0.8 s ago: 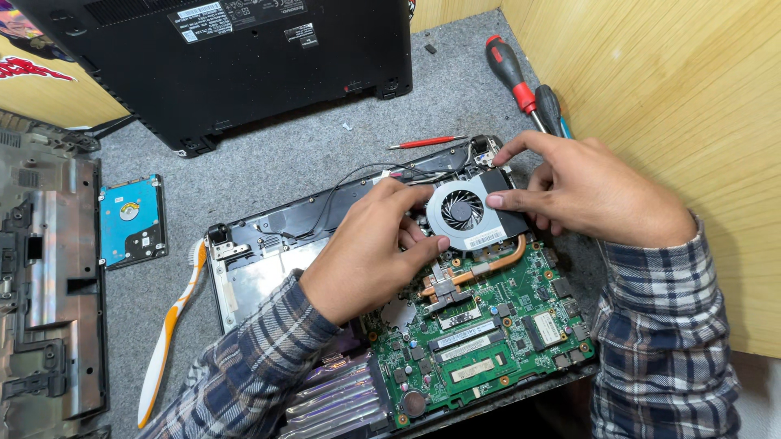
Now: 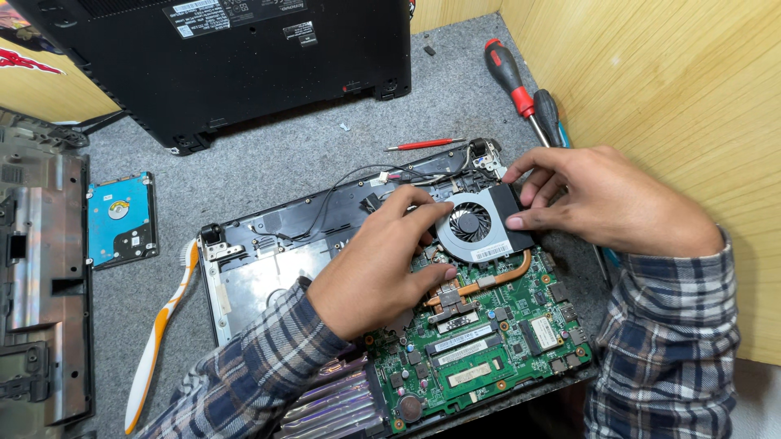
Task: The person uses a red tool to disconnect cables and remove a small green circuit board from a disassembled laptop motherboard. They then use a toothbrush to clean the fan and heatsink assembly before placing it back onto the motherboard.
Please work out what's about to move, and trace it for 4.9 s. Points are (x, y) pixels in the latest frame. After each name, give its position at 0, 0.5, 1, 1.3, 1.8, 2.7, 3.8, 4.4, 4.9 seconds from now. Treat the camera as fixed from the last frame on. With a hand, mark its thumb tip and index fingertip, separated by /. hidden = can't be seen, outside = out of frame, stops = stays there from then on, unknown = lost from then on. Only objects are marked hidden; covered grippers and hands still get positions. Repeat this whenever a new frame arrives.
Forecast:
silver and black laptop cooling fan: (481, 223) (480, 223) (479, 224) (481, 224) (479, 220) (489, 205) (489, 202) (483, 210) (479, 212)
white and orange toothbrush: (160, 327) (160, 327) (160, 327) (160, 327) (160, 327) (178, 280) (135, 350) (144, 344) (144, 344)
left hand: (455, 274)/(454, 207) (457, 255)/(452, 207) (457, 256)/(452, 210) (459, 259)/(463, 208) (475, 288)/(476, 204) (193, 319)/(177, 305) outside unknown
right hand: (510, 231)/(504, 190) (508, 214)/(503, 189) (505, 216)/(503, 190) (502, 217)/(502, 189) (497, 198)/(500, 176) (507, 179)/(506, 173) (507, 180)/(505, 175) (498, 188)/(499, 188) (492, 188)/(494, 185)

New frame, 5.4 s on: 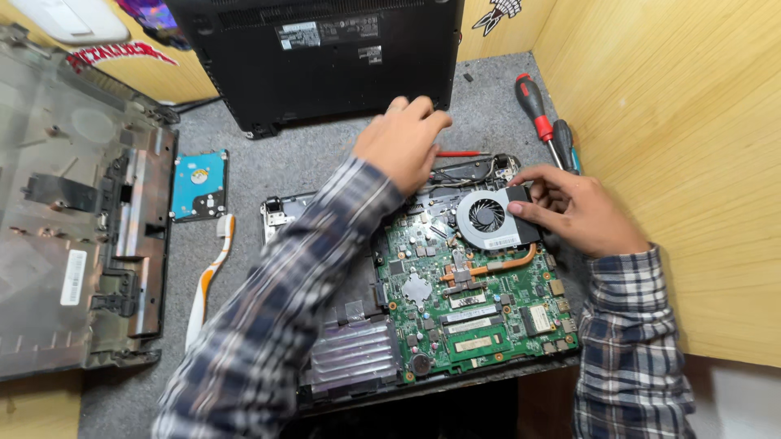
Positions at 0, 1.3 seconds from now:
left hand: (435, 142)/(445, 126) (532, 227)/(569, 229)
right hand: (512, 210)/(511, 190) (539, 211)/(515, 184)

